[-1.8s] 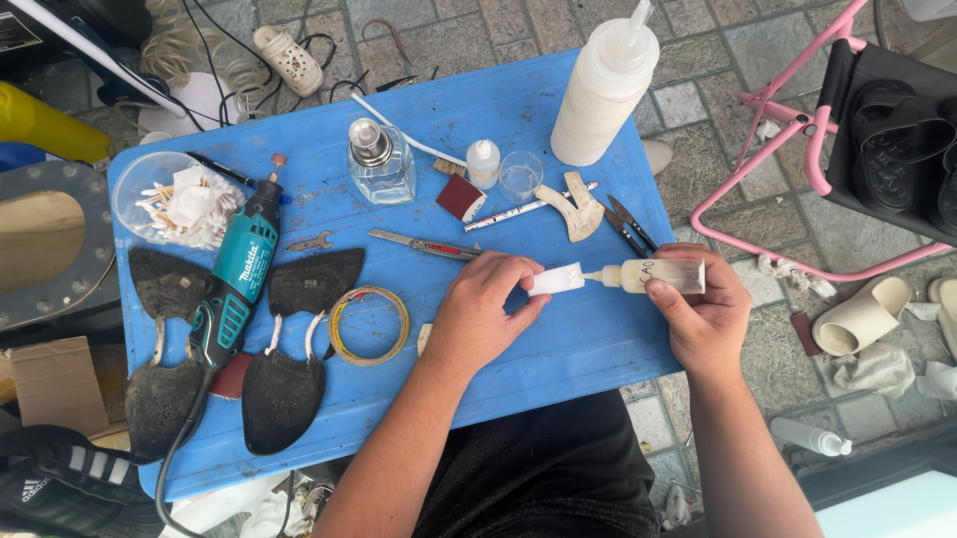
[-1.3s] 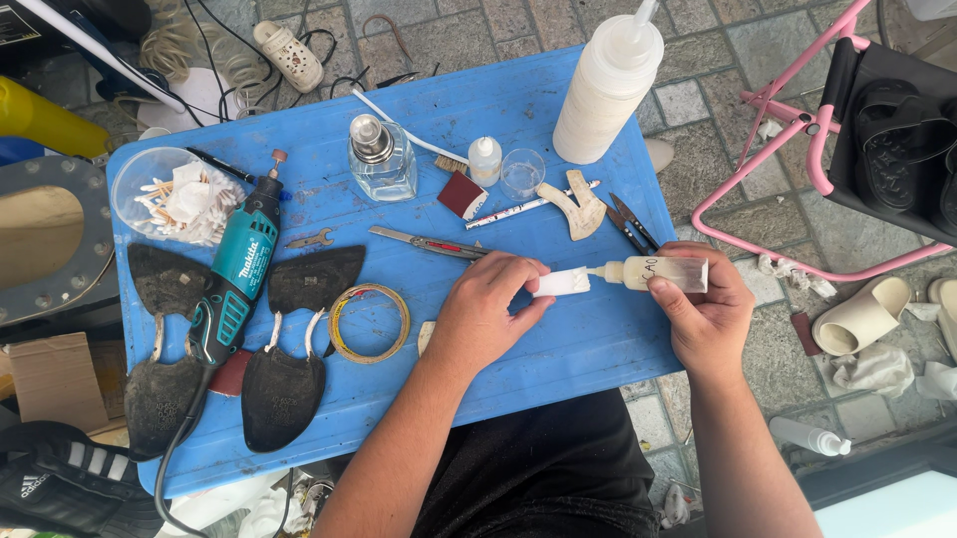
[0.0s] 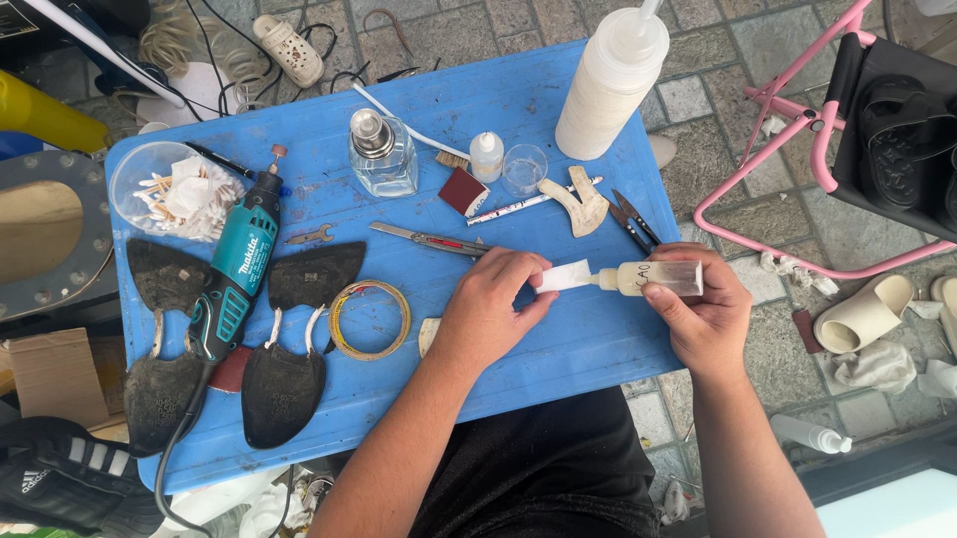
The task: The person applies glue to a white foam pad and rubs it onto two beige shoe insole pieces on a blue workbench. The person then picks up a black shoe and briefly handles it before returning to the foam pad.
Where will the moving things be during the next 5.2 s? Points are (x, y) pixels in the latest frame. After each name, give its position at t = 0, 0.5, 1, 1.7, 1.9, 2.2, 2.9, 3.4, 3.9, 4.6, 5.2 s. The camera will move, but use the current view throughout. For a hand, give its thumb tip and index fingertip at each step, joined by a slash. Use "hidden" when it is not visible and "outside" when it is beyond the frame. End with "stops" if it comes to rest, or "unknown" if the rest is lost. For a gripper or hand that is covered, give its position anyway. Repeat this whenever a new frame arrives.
white foam pad: (562, 276) (562, 274) (564, 276) (563, 276) (564, 276) (563, 274) (562, 273) (557, 266) (548, 260) (531, 246) (531, 246)
small glue bottle with tape label: (653, 278) (659, 275) (660, 273) (661, 273) (663, 270) (662, 269) (657, 278) (653, 267) (687, 133) hidden hidden
left hand: (555, 295)/(545, 273) (553, 294)/(543, 267) (554, 294)/(547, 268) (552, 295)/(545, 271) (552, 293)/(544, 268) (552, 292)/(544, 269) (553, 293)/(544, 267) (546, 282)/(527, 269) (541, 278)/(520, 266) (517, 257)/(501, 246) (512, 255)/(499, 249)
right hand: (647, 288)/(665, 262) (652, 282)/(670, 256) (654, 282)/(671, 255) (656, 280)/(673, 254) (657, 278)/(674, 252) (657, 277)/(674, 251) (649, 288)/(666, 258) (648, 292)/(681, 264) (671, 147)/(734, 108) (587, 71)/outside (666, 113)/(704, 54)

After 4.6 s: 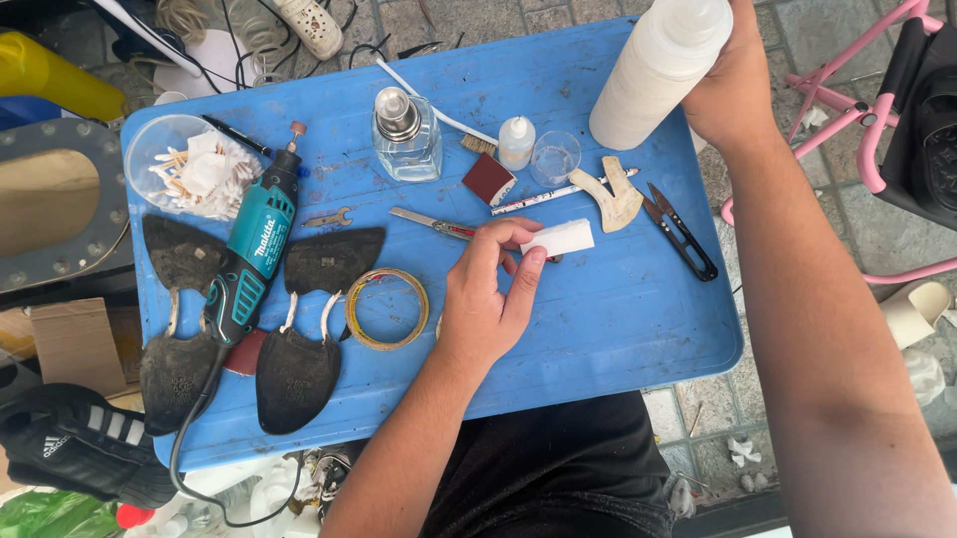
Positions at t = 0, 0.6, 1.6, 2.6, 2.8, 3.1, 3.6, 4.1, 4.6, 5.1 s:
white foam pad: (558, 239) (557, 238) (559, 249) (576, 259) stops
left hand: (541, 249)/(526, 237) (537, 247)/(523, 240) (539, 250)/(527, 243) (566, 282)/(541, 278) stops
right hand: (627, 51)/outside (709, 101)/(757, 36) (621, 61)/(628, 23) (683, 263)/(680, 233) (689, 257)/(680, 231) (695, 257)/(677, 230) (689, 259)/(673, 234) (695, 257)/(676, 232) (691, 253)/(680, 226) (688, 248)/(682, 224)

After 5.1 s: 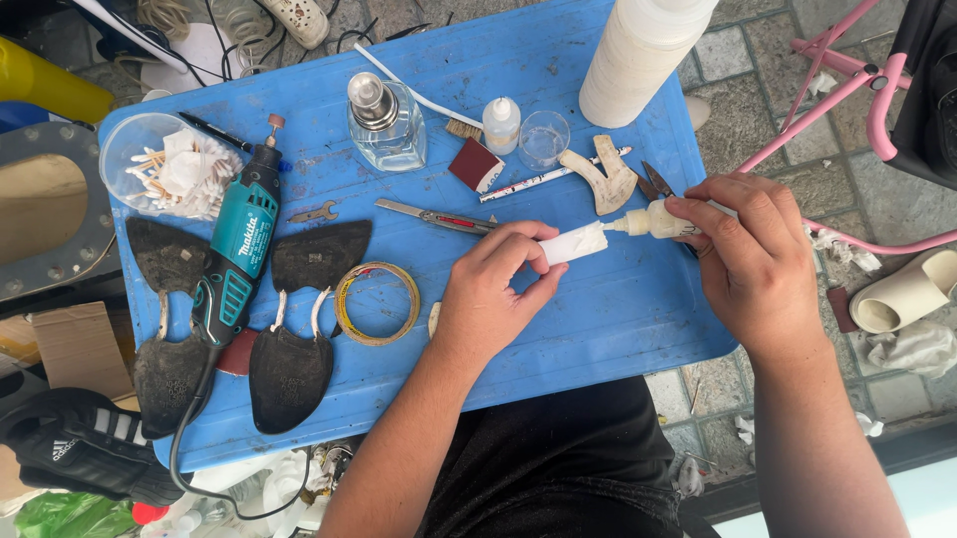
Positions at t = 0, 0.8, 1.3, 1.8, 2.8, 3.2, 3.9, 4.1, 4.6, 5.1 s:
white foam pad: (573, 244) (571, 242) (572, 240) (562, 234) (533, 211) (577, 254) (644, 257) (662, 261) (615, 282) (609, 286)
small glue bottle with tape label: (673, 218) (668, 227) (669, 226) (731, 144) hidden hidden hidden hidden hidden hidden
beige Y-shaped insole piece: (435, 318) (435, 318) (435, 318) (435, 318) (435, 318) (435, 318) (464, 319) (520, 302) (581, 300) (586, 302)
left hand: (564, 268)/(535, 267) (561, 266)/(533, 265) (563, 266)/(534, 265) (543, 239)/(531, 228) (544, 241)/(503, 248) (581, 297)/(558, 299) (485, 363)/(465, 334) (527, 351)/(517, 318) (557, 341)/(536, 300) (579, 350)/(572, 316)
right hand: (687, 228)/(679, 203) (690, 238)/(674, 211) (689, 236)/(675, 211) (715, 172)/(751, 132) (739, 135)/(766, 139) (598, 277)/(596, 271) (673, 271)/(647, 251) (690, 278)/(664, 253) (629, 305)/(632, 267) (620, 310)/(616, 274)

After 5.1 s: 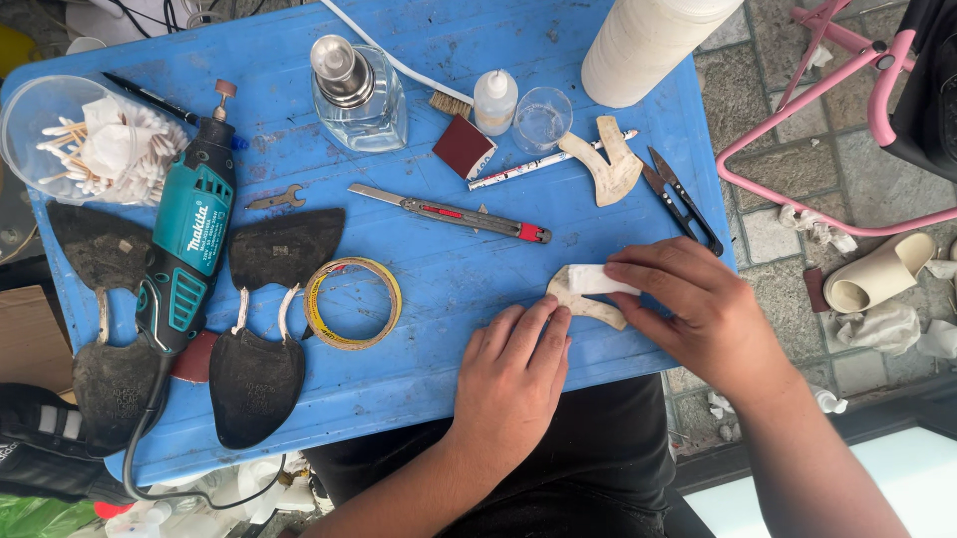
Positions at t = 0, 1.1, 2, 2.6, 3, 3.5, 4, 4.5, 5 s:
white foam pad: (604, 279) (640, 276) (643, 291) (642, 300) (576, 307) (616, 308) (630, 307) (579, 316) (625, 318)
left hand: (570, 345)/(563, 310) (563, 328)/(560, 305) (562, 322)/(557, 308) (552, 335)/(538, 278) (549, 339)/(583, 260) (555, 324)/(574, 265) (556, 326)/(573, 264) (518, 323)/(574, 265) (561, 311)/(572, 266)
right hand: (614, 305)/(612, 268) (645, 298)/(653, 264) (648, 312)/(651, 281) (649, 324)/(662, 291) (580, 335)/(585, 296) (621, 330)/(622, 298) (632, 330)/(636, 299) (587, 343)/(589, 310) (632, 341)/(635, 311)

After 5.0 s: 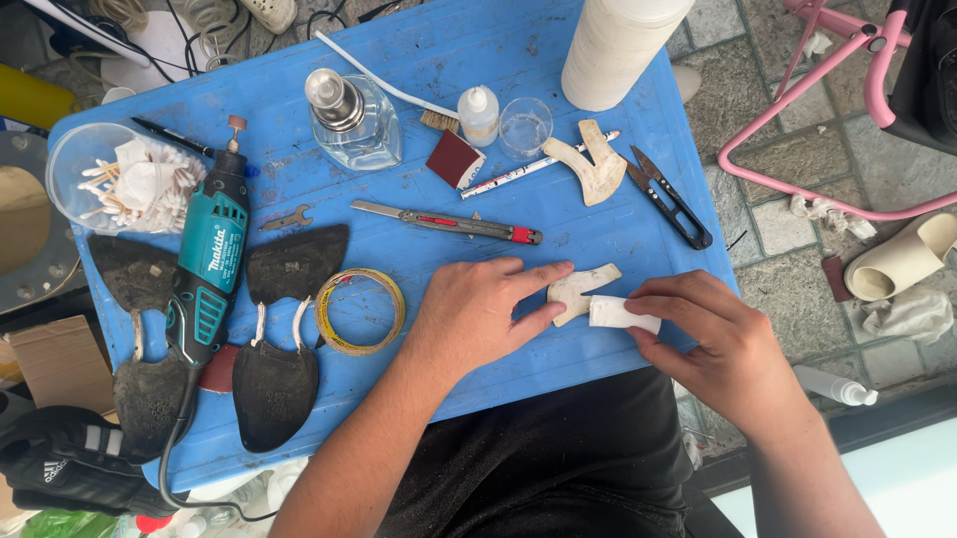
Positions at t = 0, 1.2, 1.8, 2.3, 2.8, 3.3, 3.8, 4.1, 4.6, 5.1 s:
white foam pad: (624, 314) (627, 307) (630, 305) (630, 287) (666, 267) (673, 245) (665, 247) (633, 261) (579, 282) (579, 282)
left hand: (562, 311)/(570, 267) (559, 313)/(570, 262) (566, 333)/(569, 267) (567, 334)/(569, 267) (586, 335)/(572, 261) (570, 299)/(559, 276) (568, 298)/(563, 251) (565, 328)/(565, 244) (563, 338)/(552, 263) (562, 332)/(551, 261)
right hand: (633, 336)/(633, 306) (639, 329)/(648, 297) (643, 330)/(645, 297) (642, 309)/(643, 279) (679, 288)/(689, 256) (709, 258)/(697, 245) (705, 258)/(693, 249) (651, 276)/(660, 260) (584, 308)/(573, 258) (575, 304)/(571, 265)

